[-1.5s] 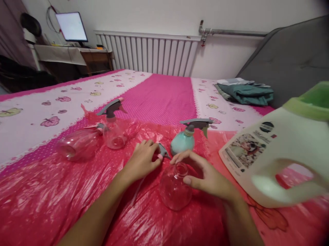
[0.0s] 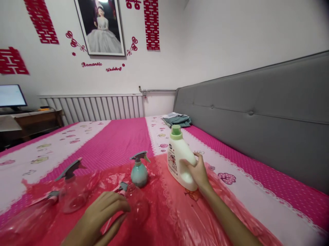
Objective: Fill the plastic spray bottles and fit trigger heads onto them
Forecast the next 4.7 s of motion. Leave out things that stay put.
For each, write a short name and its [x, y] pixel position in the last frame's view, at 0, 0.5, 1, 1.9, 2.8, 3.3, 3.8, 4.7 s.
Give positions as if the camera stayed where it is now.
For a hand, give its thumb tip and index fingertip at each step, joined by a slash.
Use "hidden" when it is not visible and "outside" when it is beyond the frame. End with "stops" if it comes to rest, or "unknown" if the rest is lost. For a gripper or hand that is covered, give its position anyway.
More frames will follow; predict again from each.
white detergent jug: [181, 161] [191, 160] [182, 195] [181, 195] [182, 195] [183, 198] stops
light green jug cap: [176, 129] [188, 121] [170, 153] [168, 153] [171, 152] [173, 153] [167, 154] [157, 148]
right hand: [184, 158]/[191, 154] [195, 162]/[207, 151] [191, 197]/[193, 174] [190, 198]/[192, 176] [190, 197]/[192, 175] [193, 203]/[194, 177] [190, 204]/[191, 178] [192, 202]/[193, 177]

